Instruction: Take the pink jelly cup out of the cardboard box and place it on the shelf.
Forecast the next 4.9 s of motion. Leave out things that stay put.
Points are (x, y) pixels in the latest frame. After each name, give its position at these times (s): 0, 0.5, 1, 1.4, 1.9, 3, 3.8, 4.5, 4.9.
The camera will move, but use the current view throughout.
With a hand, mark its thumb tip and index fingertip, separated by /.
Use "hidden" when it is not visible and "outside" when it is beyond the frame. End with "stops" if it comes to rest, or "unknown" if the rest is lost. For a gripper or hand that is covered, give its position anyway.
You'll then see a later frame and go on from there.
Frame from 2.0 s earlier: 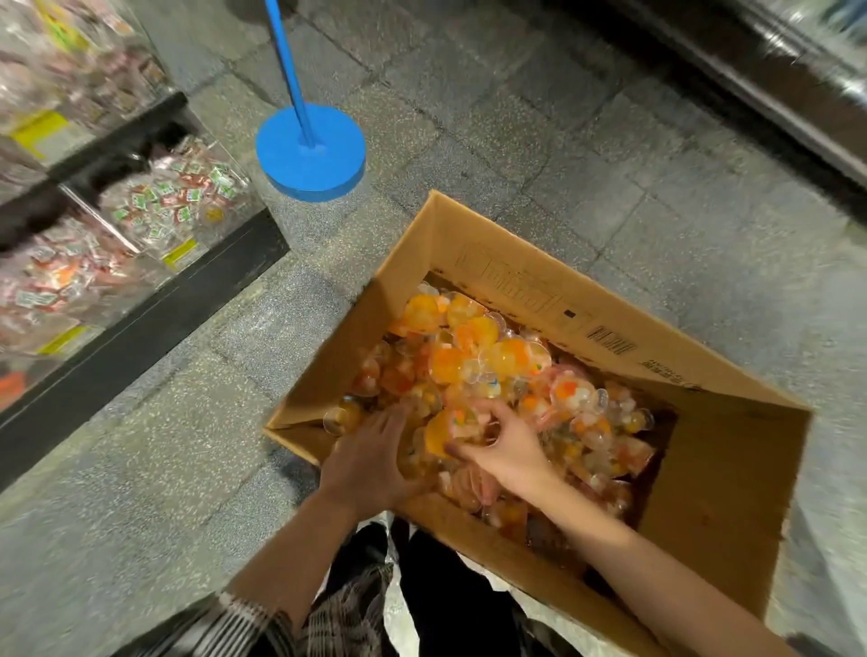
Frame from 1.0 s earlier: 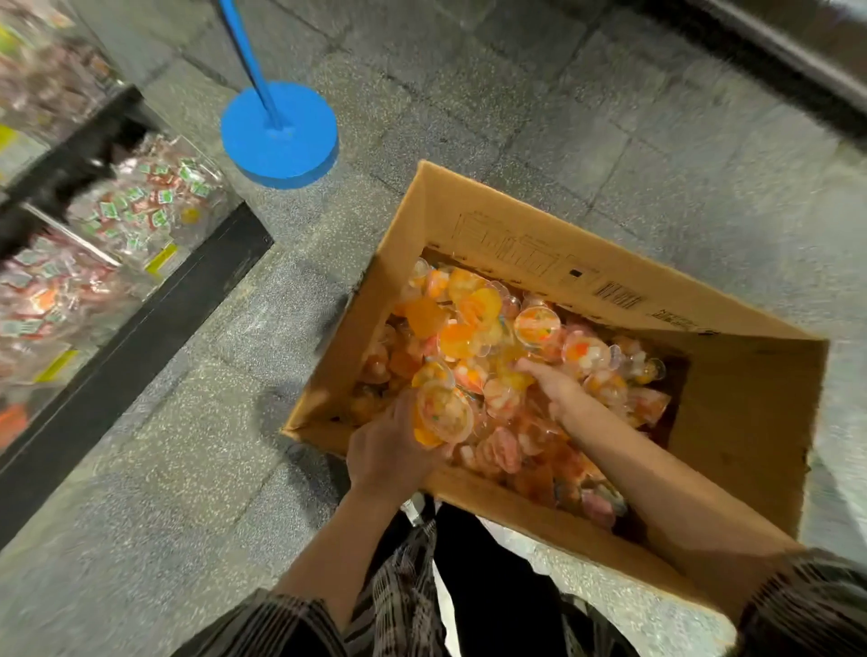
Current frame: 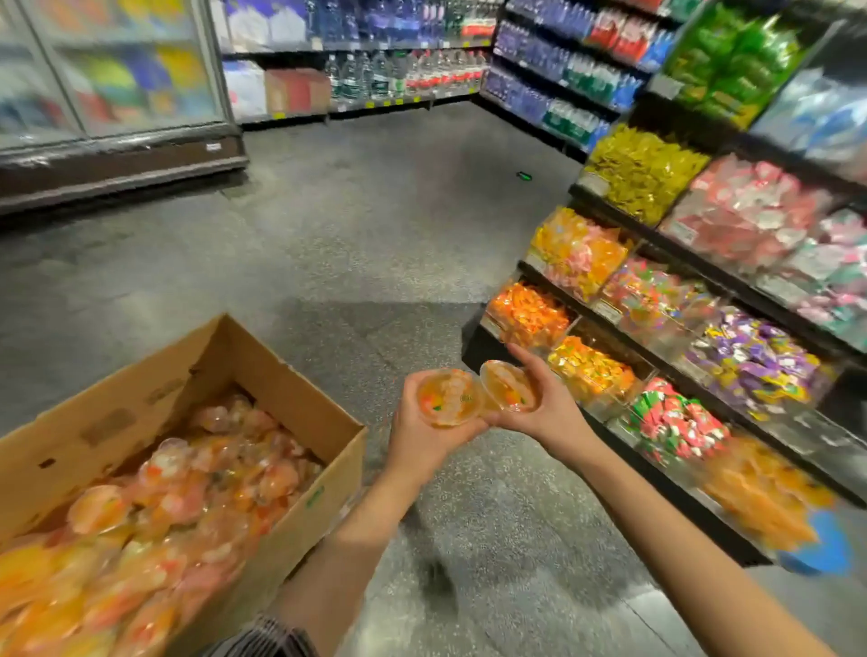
orange fruit jelly cup: (448, 398) (772, 473) (829, 469) (796, 450) (750, 459) (760, 475) (781, 486) hidden hidden
orange fruit jelly cup: (508, 386) outside outside (856, 483) (776, 471) (774, 462) (774, 462) (774, 462) hidden
left hand: (491, 429)/(447, 381) (791, 504)/(760, 445) (856, 500)/(818, 449) (814, 470)/(786, 438) (762, 475)/(744, 448) (773, 493)/(757, 463) (762, 487)/(767, 473) (811, 465)/(806, 458) (732, 423)/(724, 410)
right hand: (482, 426)/(503, 350) (849, 562)/(864, 507) outside (838, 490)/(857, 481) (767, 476)/(779, 468) (776, 481)/(764, 486) (788, 491)/(783, 491) (830, 466)/(808, 470) (802, 407)/(770, 421)

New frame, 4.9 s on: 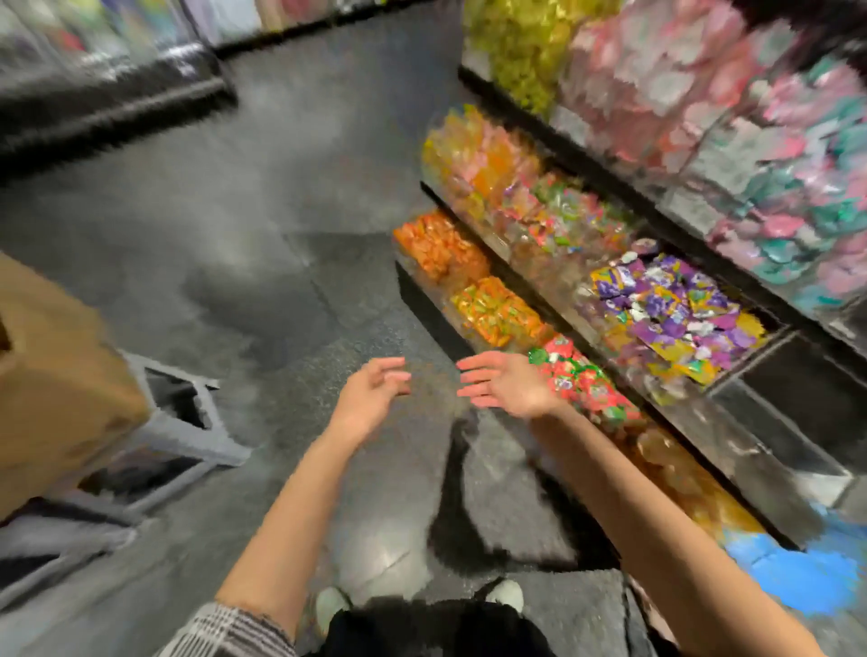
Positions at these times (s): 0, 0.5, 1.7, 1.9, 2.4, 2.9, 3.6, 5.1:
orange fruit jelly cup: hidden hidden outside outside outside outside outside (137, 493)
orange fruit jelly cup: hidden hidden outside outside outside outside outside (188, 520)
left hand: (393, 386)/(403, 369) outside outside outside outside outside outside (165, 541)/(148, 466)
right hand: (443, 373)/(435, 389) outside outside outside outside outside outside (219, 511)/(210, 505)

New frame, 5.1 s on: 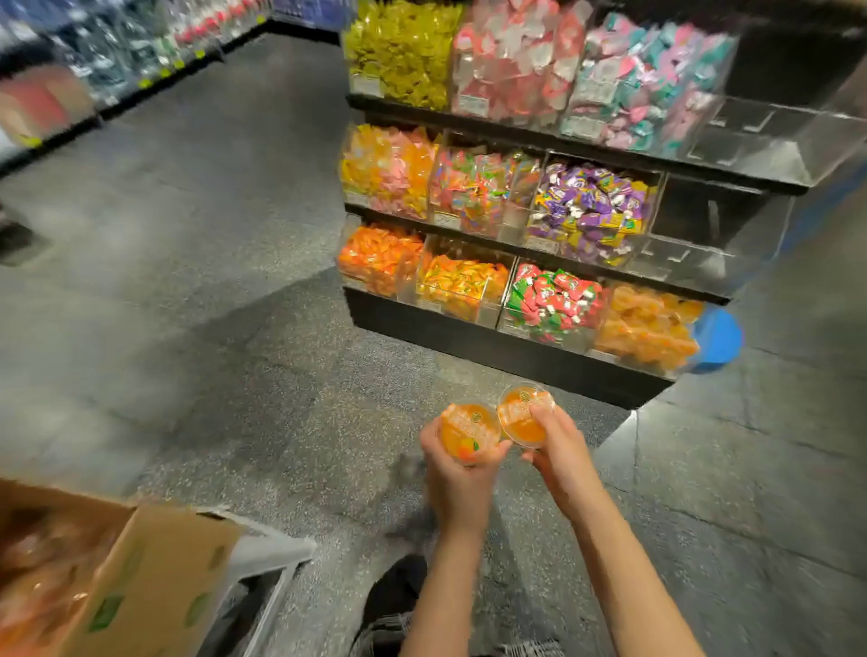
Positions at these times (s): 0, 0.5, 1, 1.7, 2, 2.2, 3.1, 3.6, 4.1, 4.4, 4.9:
orange fruit jelly cup: (469, 432) (625, 312) (663, 291) (653, 316) (662, 314) (661, 316) (682, 323) (700, 334) (706, 325) stops
orange fruit jelly cup: (526, 415) (683, 319) (731, 314) (680, 311) (675, 313) (676, 312) (682, 313) (693, 302) stops
left hand: (513, 447)/(452, 418) (652, 330)/(608, 306) (682, 297)/(649, 288) (669, 324)/(642, 309) (678, 321)/(655, 306) (676, 326)/(655, 309) (697, 328)/(669, 313) (696, 348)/(696, 320) (679, 327)/(683, 306) stops
right hand: (529, 406)/(518, 409) (691, 320)/(674, 324) (728, 318)/(723, 329) (676, 314)/(671, 319) (671, 313)/(670, 321) (673, 314)/(669, 324) (689, 319)/(682, 327) (697, 337)/(697, 332) (705, 328)/(707, 331) (704, 325)/(705, 325) (705, 323)/(706, 323)

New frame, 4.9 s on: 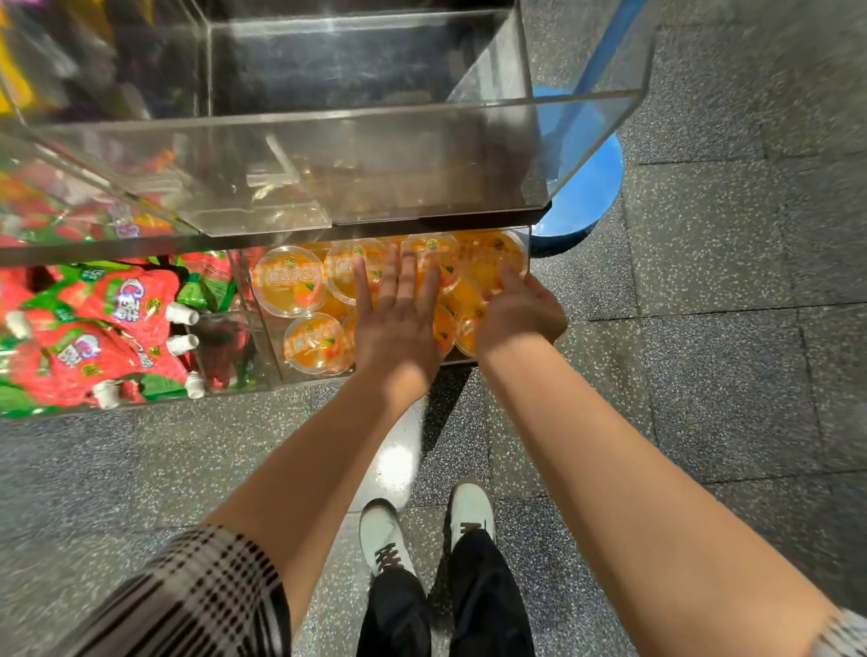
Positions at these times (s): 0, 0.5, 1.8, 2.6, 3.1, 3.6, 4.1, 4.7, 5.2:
right hand: (500, 272)/(502, 269) (492, 254)/(510, 274) unknown

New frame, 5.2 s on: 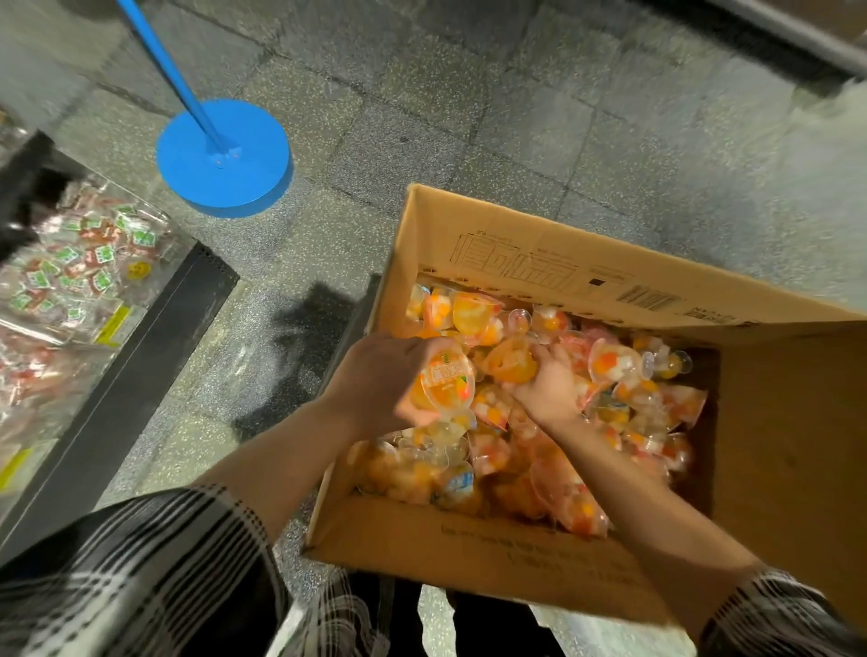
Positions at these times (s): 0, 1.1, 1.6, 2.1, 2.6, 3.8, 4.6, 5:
orange fruit jelly cup: (443, 381) outside hidden outside outside outside outside outside
orange fruit jelly cup: (512, 360) hidden hidden outside outside outside outside outside

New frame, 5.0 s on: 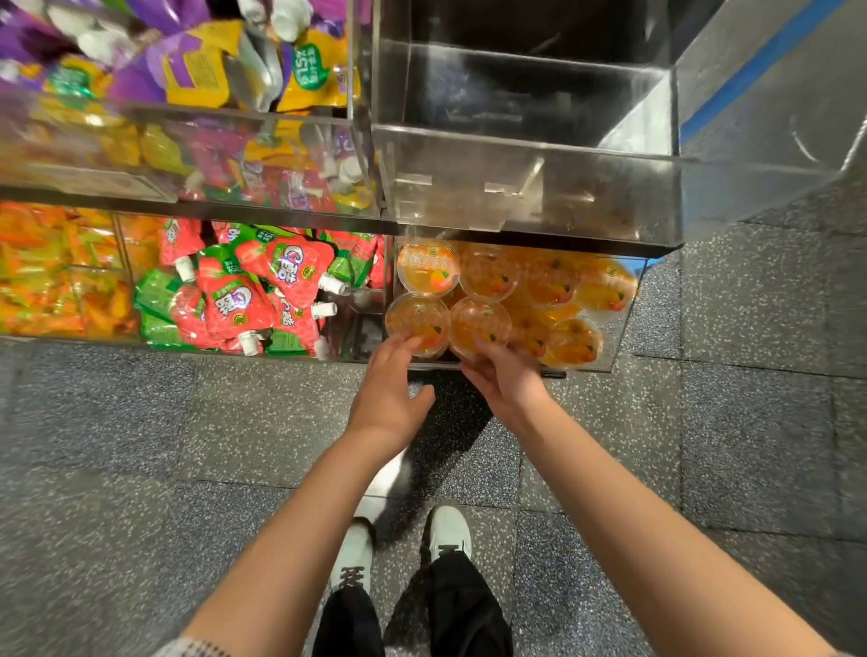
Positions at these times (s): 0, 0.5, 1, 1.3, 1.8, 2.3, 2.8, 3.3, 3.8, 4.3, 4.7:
left hand: (430, 381)/(422, 329) (386, 440)/(391, 389) unknown
right hand: (470, 340)/(476, 329) (459, 407)/(447, 410) unknown

